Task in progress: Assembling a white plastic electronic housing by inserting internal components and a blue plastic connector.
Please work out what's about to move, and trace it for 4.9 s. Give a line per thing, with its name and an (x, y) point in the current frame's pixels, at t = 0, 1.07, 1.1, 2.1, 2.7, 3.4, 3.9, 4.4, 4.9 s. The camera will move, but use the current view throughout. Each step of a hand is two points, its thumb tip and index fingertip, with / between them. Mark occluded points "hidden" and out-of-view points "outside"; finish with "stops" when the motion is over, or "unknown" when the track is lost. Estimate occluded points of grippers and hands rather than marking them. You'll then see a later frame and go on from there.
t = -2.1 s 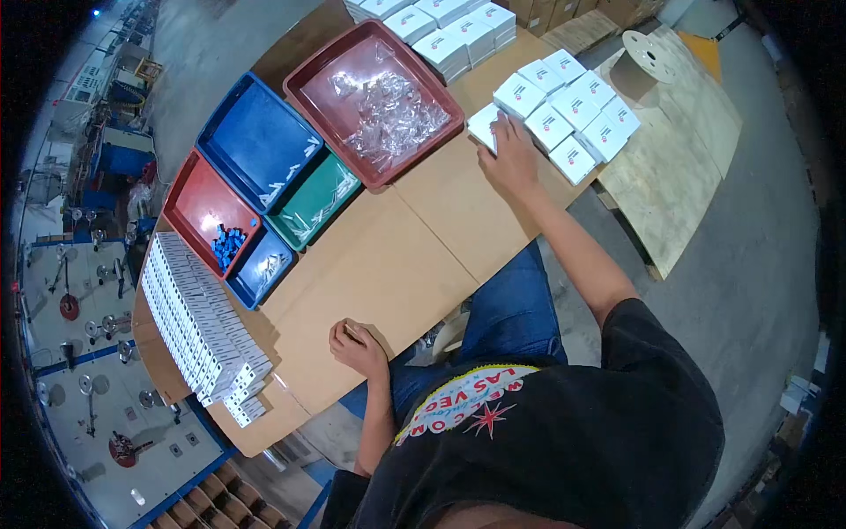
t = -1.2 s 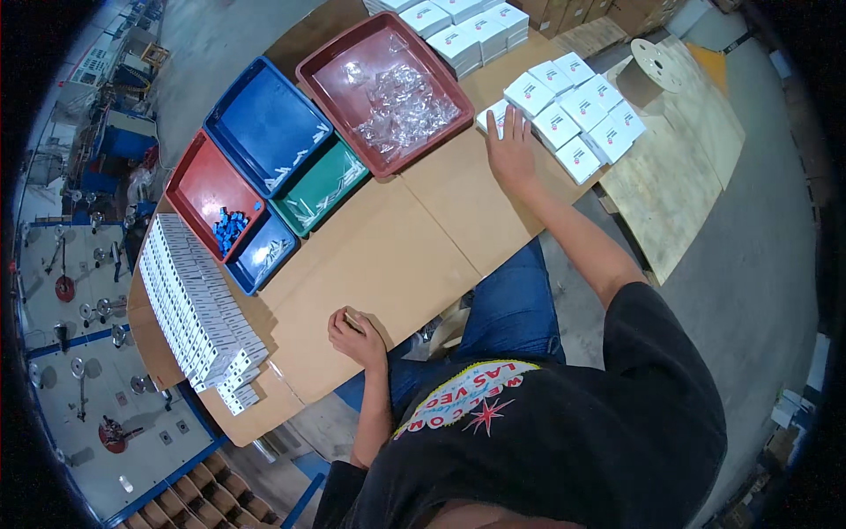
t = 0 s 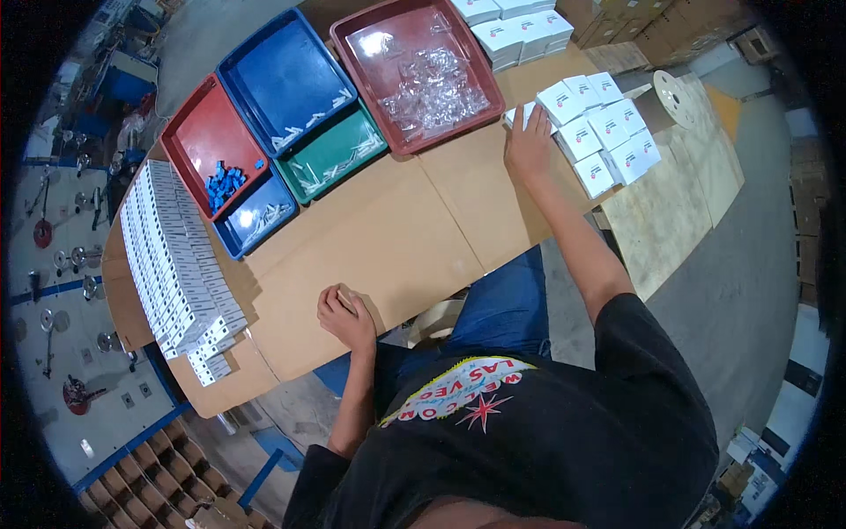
small white cardboard product box: (525, 119) (524, 114) (525, 113) (452, 247) (443, 276) (443, 286) (451, 293) stops
left hand: (352, 295)/(337, 286) (353, 288)/(337, 280) (352, 288)/(337, 280) (456, 245)/(461, 237) (435, 268)/(442, 267) (436, 275)/(443, 274) (446, 285)/(450, 284) (450, 292)/(453, 290) (446, 292)/(450, 289)
right hand: (514, 133)/(523, 106) (507, 121)/(520, 98) (506, 120)/(519, 97) (457, 266)/(463, 225) (456, 228)/(460, 242) (456, 228)/(463, 251) stops

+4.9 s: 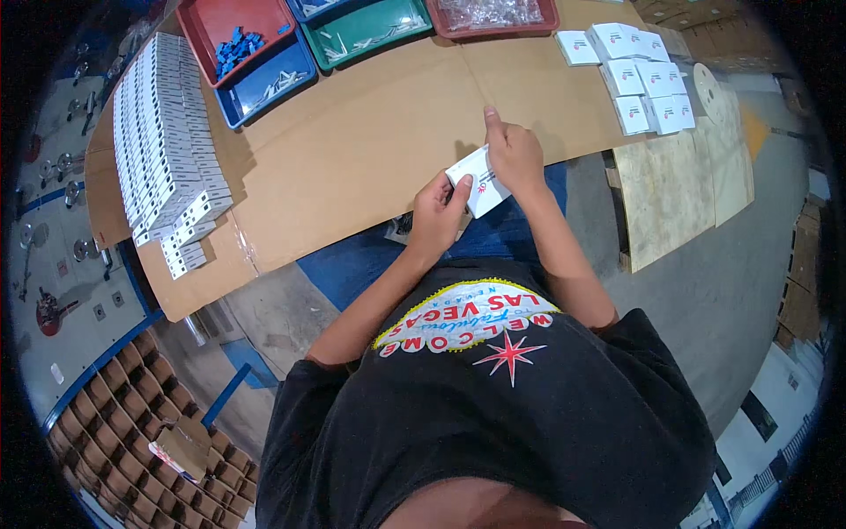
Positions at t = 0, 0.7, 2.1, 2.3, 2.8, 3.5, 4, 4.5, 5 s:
small white cardboard product box: (478, 181) (452, 182) (398, 178) (393, 177) (395, 195) (407, 183) (392, 180) (395, 176) (421, 209)
left hand: (469, 179)/(471, 180) (412, 160)/(447, 164) (401, 212)/(388, 138) (401, 213)/(382, 138) (385, 245)/(376, 168) (376, 202)/(409, 144) (355, 216)/(393, 135) (329, 182)/(396, 127) (360, 167)/(442, 146)
right hand: (491, 110)/(494, 147) (461, 130)/(467, 152) (460, 131)/(453, 123) (460, 130)/(452, 123) (409, 206)/(407, 145) (420, 190)/(421, 128) (415, 185)/(418, 124) (419, 189)/(404, 151) (419, 189)/(418, 180)

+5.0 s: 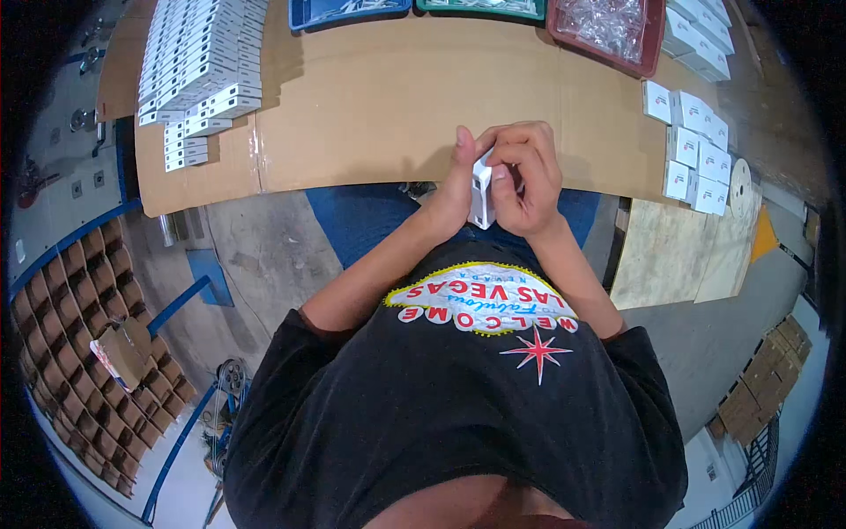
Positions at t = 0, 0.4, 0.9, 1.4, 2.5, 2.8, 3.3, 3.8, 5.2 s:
small white cardboard product box: (482, 189) (483, 195) (479, 207) (467, 220) (474, 202) (469, 194) (476, 180) (467, 196) (443, 160)
left hand: (439, 121)/(518, 136) (459, 119)/(516, 154) (456, 129)/(515, 164) (443, 144)/(506, 160) (424, 153)/(497, 161) (412, 163)/(485, 148) (468, 184)/(478, 133) (467, 204)/(481, 155) (411, 150)/(437, 108)
right hand: (490, 169)/(495, 161) (477, 146)/(489, 150) (461, 161)/(483, 162) (444, 169)/(465, 171) (463, 159)/(473, 137) (498, 150)/(499, 140) (492, 150)/(486, 129) (489, 171)/(471, 148) (451, 197)/(461, 143)

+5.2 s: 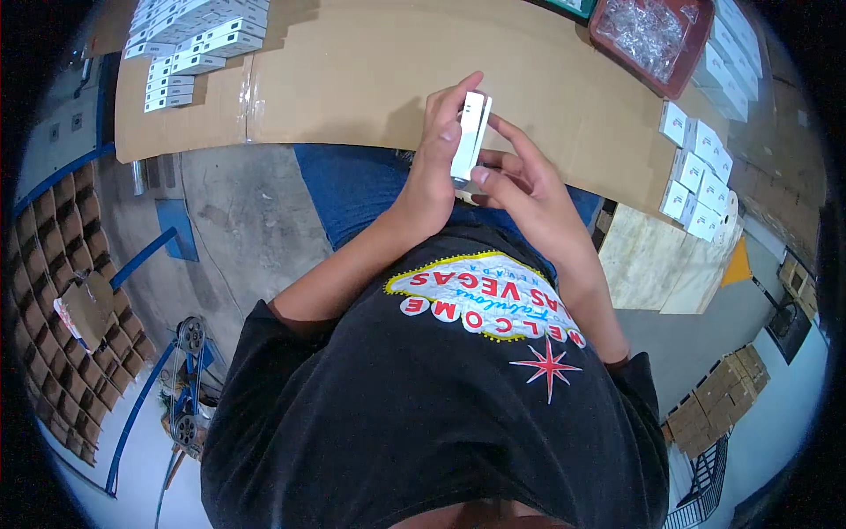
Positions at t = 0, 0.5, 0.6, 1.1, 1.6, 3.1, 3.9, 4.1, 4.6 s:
small white cardboard product box: (469, 136) (478, 163) (477, 165) (479, 188) (471, 179) (484, 149) (456, 163) (452, 175) (457, 198)
left hand: (445, 119)/(471, 79) (498, 242)/(496, 100) (494, 243)/(501, 108) (494, 250)/(492, 145) (487, 251)/(489, 140) (488, 189)/(492, 97) (442, 176)/(464, 122) (444, 181)/(462, 130) (472, 246)/(484, 154)
right hand: (472, 177)/(486, 121) (479, 189)/(475, 130) (479, 191)/(469, 137) (472, 209)/(465, 160) (481, 192)/(467, 155) (517, 126)/(495, 119) (501, 143)/(478, 145) (495, 157)/(471, 154) (494, 168)/(459, 163)

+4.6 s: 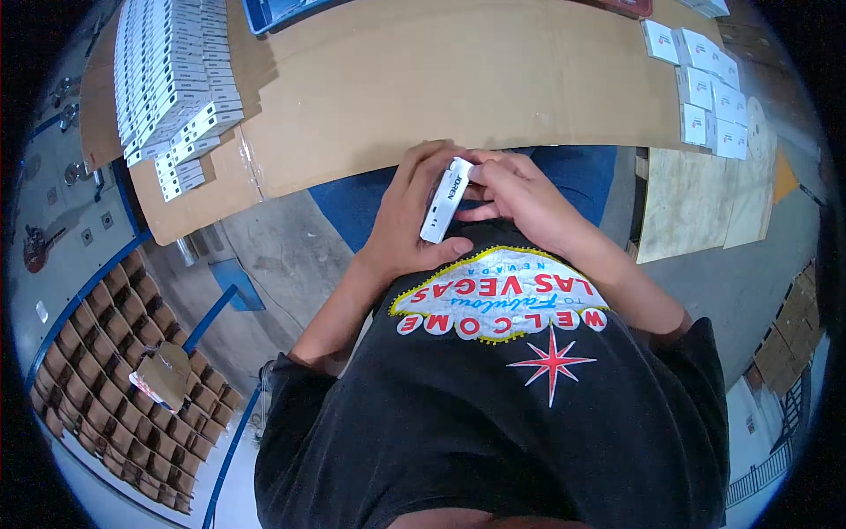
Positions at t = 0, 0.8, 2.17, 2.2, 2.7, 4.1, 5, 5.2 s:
small white cardboard product box: (447, 200) (458, 226) (447, 153) (448, 155) (448, 167) (453, 136) (444, 127) (448, 118)
left hand: (476, 242)/(459, 148) (490, 281)/(479, 177) (405, 197)/(447, 101) (410, 202)/(450, 102) (450, 211)/(453, 121) (387, 111)/(460, 100) (430, 136)/(435, 93) (449, 131)/(433, 86)
right hand: (471, 159)/(442, 164) (475, 191)/(440, 165) (451, 193)/(435, 161) (451, 194)/(436, 163) (448, 214)/(428, 187) (452, 180)/(437, 101) (450, 159)/(433, 100) (460, 150)/(445, 84)

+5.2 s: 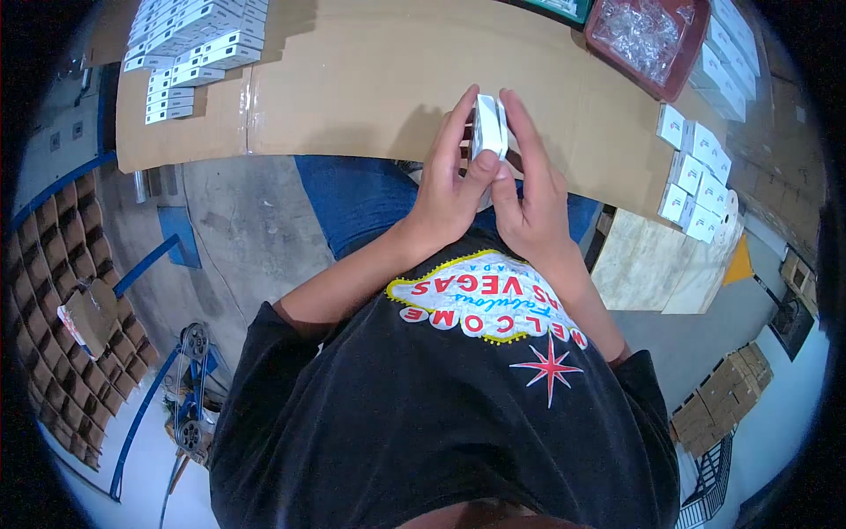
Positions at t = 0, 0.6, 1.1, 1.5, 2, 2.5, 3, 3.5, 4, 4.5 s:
small white cardboard product box: (488, 135) (489, 140) (471, 133) (467, 134) (477, 134) (479, 146) (477, 151) (482, 144) stops
left hand: (489, 148)/(478, 98) (489, 151)/(475, 105) (441, 100)/(470, 95) (429, 98)/(467, 87) (489, 136)/(476, 100) (492, 148)/(481, 112) (486, 149)/(480, 117) (463, 148)/(490, 111) (457, 137)/(487, 107) (438, 132)/(480, 105)
right hand: (489, 168)/(501, 104) (491, 163)/(500, 116) (494, 161)/(505, 110) (467, 187)/(481, 126) (467, 193)/(492, 102) (469, 198)/(489, 114) (470, 198)/(486, 119) (469, 179)/(491, 124) (469, 171)/(494, 121) (469, 170)/(499, 121)

